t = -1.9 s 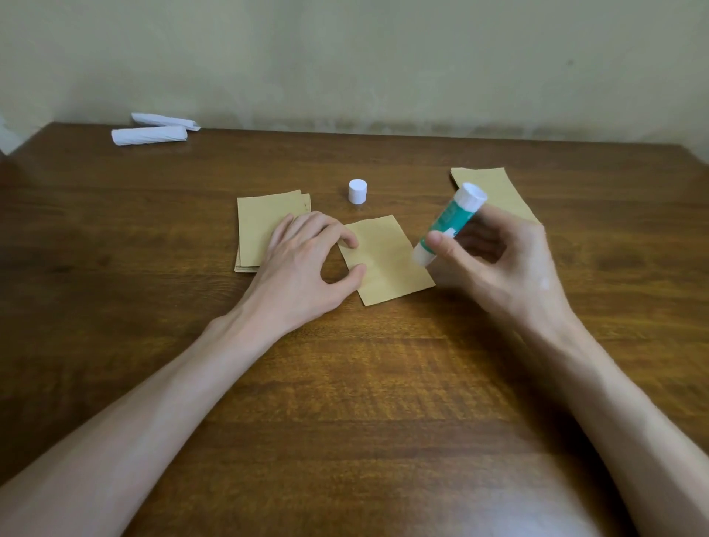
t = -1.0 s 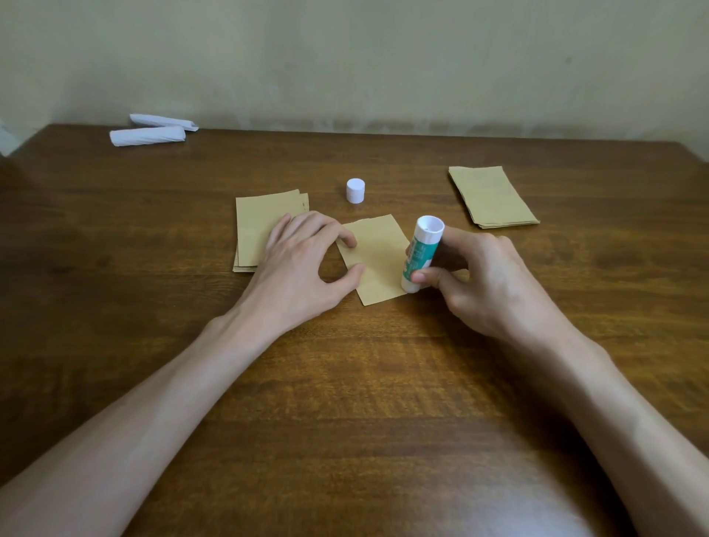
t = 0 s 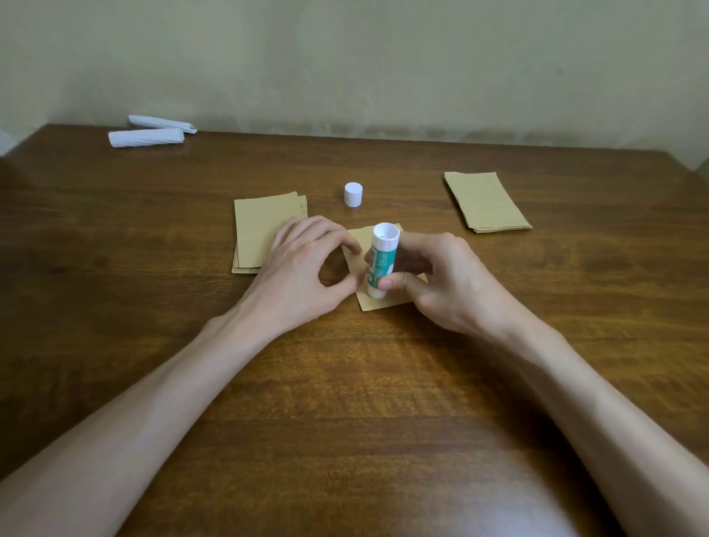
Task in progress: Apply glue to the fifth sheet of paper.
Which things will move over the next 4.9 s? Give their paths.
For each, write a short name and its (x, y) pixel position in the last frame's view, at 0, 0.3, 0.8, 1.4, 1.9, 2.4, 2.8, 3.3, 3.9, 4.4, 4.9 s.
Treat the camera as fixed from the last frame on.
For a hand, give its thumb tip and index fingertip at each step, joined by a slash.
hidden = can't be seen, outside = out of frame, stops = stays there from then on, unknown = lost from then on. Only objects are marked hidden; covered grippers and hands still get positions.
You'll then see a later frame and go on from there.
green and white glue stick: (382, 260) (374, 270) (376, 224) (366, 215) (391, 176) (380, 231) (367, 246) (368, 268) (395, 242) (380, 281) (408, 242)
left hand: (364, 271)/(360, 250) (360, 275)/(358, 246) (365, 276)/(348, 241) (365, 273)/(341, 223) (366, 271)/(354, 246) (344, 246)/(356, 248) (354, 261)/(353, 245) (356, 264)/(355, 246) (358, 264)/(359, 246) stops
right hand: (378, 282)/(367, 260) (377, 292)/(364, 271) (365, 244)/(371, 215) (361, 233)/(368, 210) (372, 192)/(390, 168) (368, 240)/(372, 226) (359, 261)/(362, 244) (374, 281)/(364, 268) (392, 265)/(383, 244) (375, 298)/(371, 278) (398, 261)/(399, 242)

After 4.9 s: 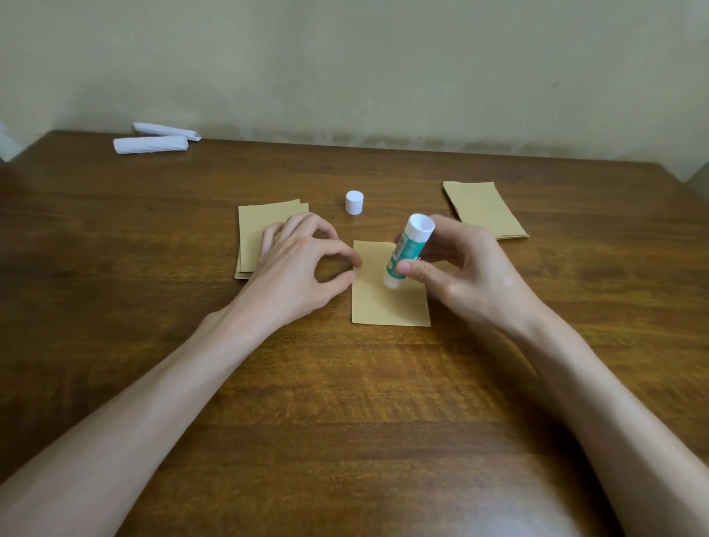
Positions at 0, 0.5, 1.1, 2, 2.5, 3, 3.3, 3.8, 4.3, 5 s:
green and white glue stick: (409, 250) (411, 278) (426, 233) (438, 223) (456, 216) (449, 221) stops
left hand: (358, 269)/(361, 258) (359, 271)/(365, 258) (359, 266)/(362, 260) (374, 292)/(363, 262) (376, 295)/(364, 273) (380, 294)/(370, 298) (374, 284)/(370, 286) (391, 333)/(390, 301) (387, 333)/(391, 302) (381, 304)/(379, 301)
right hand: (398, 268)/(400, 250) (407, 293)/(400, 273) (415, 241)/(420, 226) (424, 232)/(439, 223) (447, 211)/(458, 206) (440, 216)/(450, 213) (438, 218)/(446, 212) (440, 215)/(451, 213) (439, 217)/(447, 215) (442, 218)/(447, 218)

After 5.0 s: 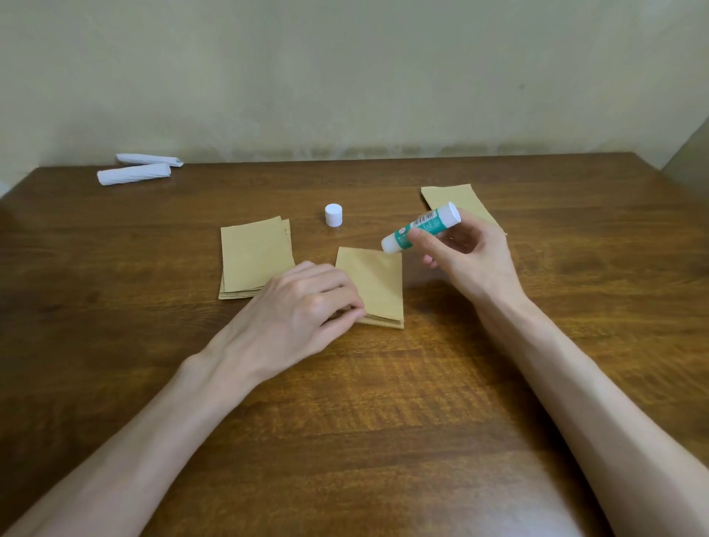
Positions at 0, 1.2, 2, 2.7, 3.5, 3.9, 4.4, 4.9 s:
green and white glue stick: (421, 227) (418, 267) (384, 279) (393, 270) (436, 229) (430, 226) (396, 232) (367, 199)
tan paper sheet: (369, 286) (371, 288) (361, 280) (363, 279) (359, 280) (359, 283) (353, 289) (353, 289)
left hand: (361, 314)/(360, 311) (349, 292)/(346, 289) (358, 310)/(351, 290) (358, 309)/(352, 290) (373, 316)/(381, 299) (380, 318)/(399, 312) (354, 278)/(345, 277) (297, 252)/(304, 242)
right hand: (413, 226)/(419, 225) (410, 278)/(410, 273) (380, 296)/(378, 280) (385, 289)/(393, 277) (422, 231)/(433, 221) (419, 227)/(429, 228) (395, 232)/(393, 221) (365, 204)/(373, 188)

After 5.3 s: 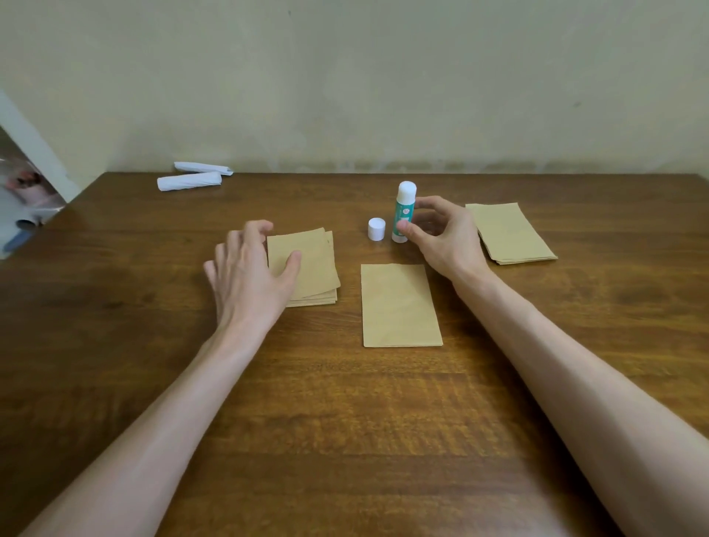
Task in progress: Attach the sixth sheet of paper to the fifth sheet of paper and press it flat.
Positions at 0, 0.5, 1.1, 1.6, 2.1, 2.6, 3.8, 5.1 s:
tan paper sheet: (302, 265) (296, 265) (343, 258) (410, 288) (393, 298) (392, 298) (389, 306) (377, 319)
left hand: (298, 251)/(271, 227) (286, 247)/(259, 226) (309, 233)/(317, 231) (328, 257)/(337, 246) (328, 262)/(340, 251) (331, 266)/(343, 256) (349, 280)/(357, 266) (387, 317)/(378, 306)
right hand: (397, 220)/(410, 200) (428, 213)/(447, 197) (370, 230)/(371, 236) (426, 259)/(440, 240) (413, 267)/(427, 243) (412, 267)/(427, 243) (409, 274)/(423, 245) (389, 305)/(379, 265)

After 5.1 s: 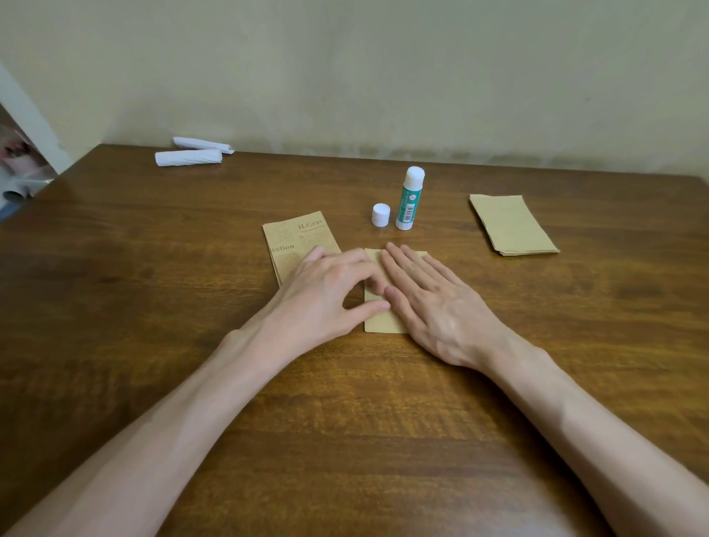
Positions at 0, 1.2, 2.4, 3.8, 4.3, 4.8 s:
tan paper sheet: (390, 299) (403, 301) (404, 265) (395, 303) (404, 308) (395, 302)
left hand: (391, 301)/(382, 291) (380, 316)/(390, 290) (379, 248)/(365, 232) (381, 264)/(385, 265) (388, 271)/(395, 269) (383, 268)/(383, 264)
right hand: (395, 290)/(384, 251) (406, 284)/(409, 252) (438, 262)/(432, 253) (401, 269)/(400, 272) (398, 272)/(404, 276) (411, 266)/(408, 272)

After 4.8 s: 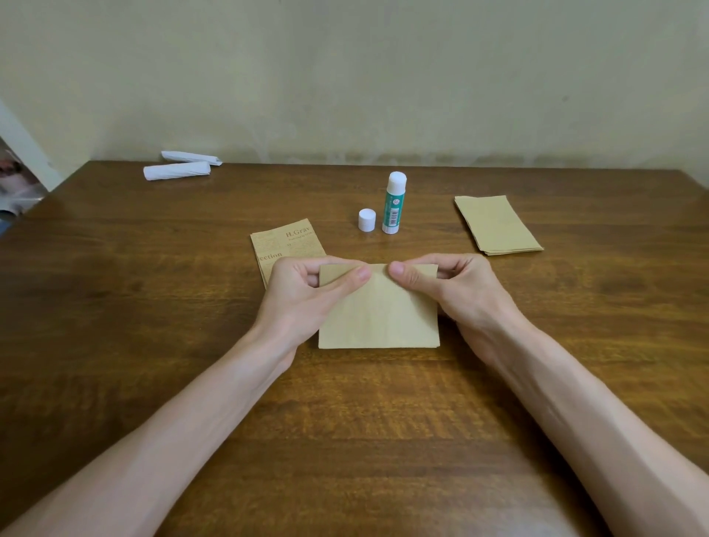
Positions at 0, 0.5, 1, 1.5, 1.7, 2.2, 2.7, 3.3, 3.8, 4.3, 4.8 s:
tan paper sheet: (379, 306) (371, 303) (380, 295) (381, 298) (381, 298) (380, 293) (383, 288) (373, 287) (375, 284) (375, 280) (390, 280)
left hand: (366, 273)/(366, 269) (360, 268)/(360, 263) (347, 253)/(364, 259) (374, 278)/(371, 272) (371, 277)/(368, 273) (365, 268)/(350, 286) (348, 261)/(361, 276) (370, 271)/(364, 261) (369, 274)/(363, 265) (358, 268)/(359, 269) (370, 265)/(373, 267)
right hand: (393, 269)/(392, 275) (405, 266)/(400, 272) (394, 267)/(395, 264) (384, 274)/(388, 275) (382, 272)/(384, 275) (397, 270)/(394, 270) (405, 262)/(406, 273) (380, 271)/(379, 270) (389, 269)/(386, 270) (408, 261)/(401, 276) (393, 268)/(392, 264)

